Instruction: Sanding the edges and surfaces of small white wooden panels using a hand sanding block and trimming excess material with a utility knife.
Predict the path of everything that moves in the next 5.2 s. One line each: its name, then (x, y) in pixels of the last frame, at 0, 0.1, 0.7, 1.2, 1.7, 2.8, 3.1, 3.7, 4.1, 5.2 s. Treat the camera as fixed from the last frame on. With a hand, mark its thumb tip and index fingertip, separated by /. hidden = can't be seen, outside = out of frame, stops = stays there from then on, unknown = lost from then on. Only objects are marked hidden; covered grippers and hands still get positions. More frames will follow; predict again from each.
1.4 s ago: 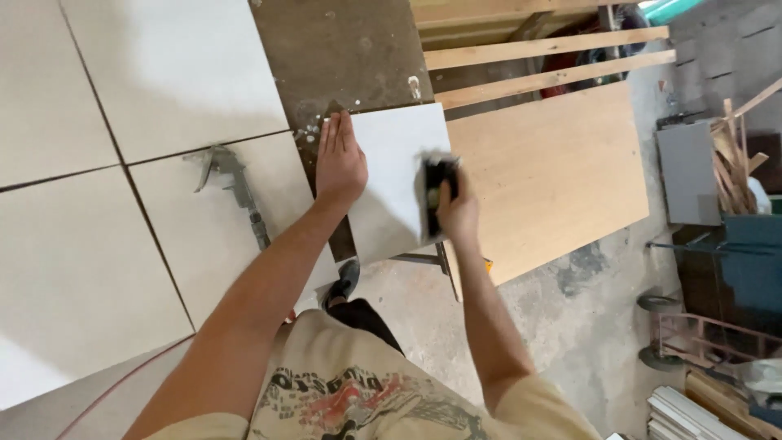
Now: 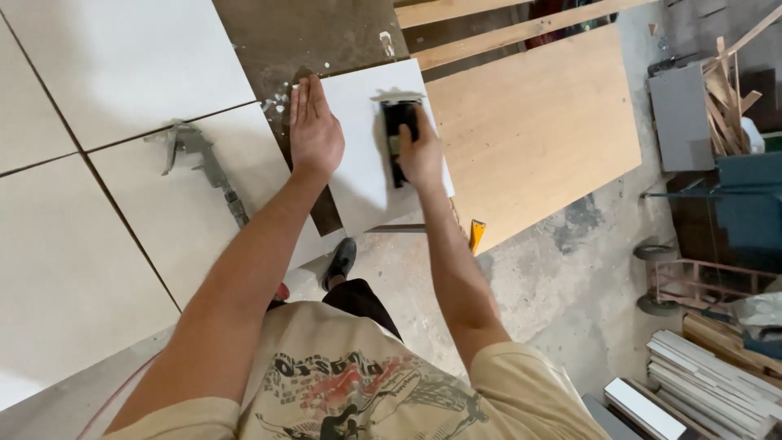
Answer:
black hand sanding block: (401, 139) (381, 175) (434, 180) (432, 182) (435, 188) (386, 195) (391, 95) (408, 159) (367, 141) (415, 94)
right hand: (405, 127)/(416, 104) (385, 170)/(392, 143) (439, 171)/(447, 147) (443, 172)/(446, 150) (447, 178)/(453, 157) (385, 189)/(396, 163) (397, 77)/(409, 55) (411, 148)/(421, 125) (371, 131)/(378, 105) (420, 78)/(425, 55)

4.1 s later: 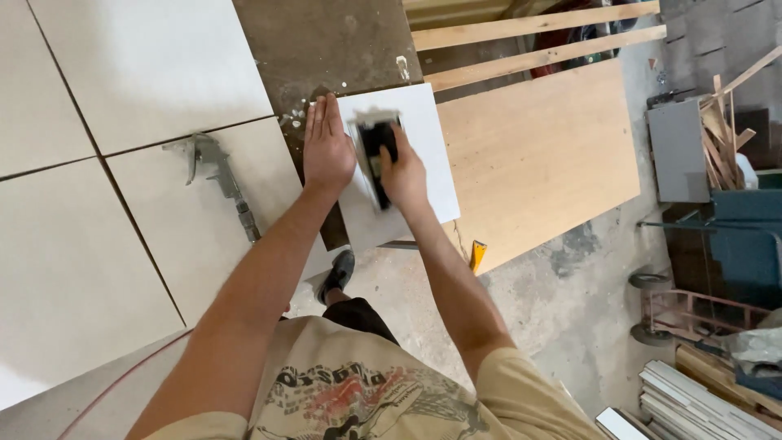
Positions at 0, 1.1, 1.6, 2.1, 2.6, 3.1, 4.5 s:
black hand sanding block: (379, 159) (428, 116) (472, 237) (466, 244) (466, 244) (466, 244) (439, 159)
small white wooden panel: (386, 165) (389, 164) (393, 162) (388, 163) (439, 183) (399, 170) (397, 175)
left hand: (342, 130)/(332, 99) (339, 127)/(332, 99) (355, 127)/(339, 95) (401, 130)/(375, 85) (404, 182)/(377, 177) (399, 236)/(390, 246) (372, 149)/(364, 120)
right hand: (384, 150)/(393, 125) (435, 102)/(441, 80) (484, 228)/(487, 229) (439, 242)/(429, 231) (500, 171)/(505, 163) (388, 101)/(384, 87) (444, 147)/(460, 128)

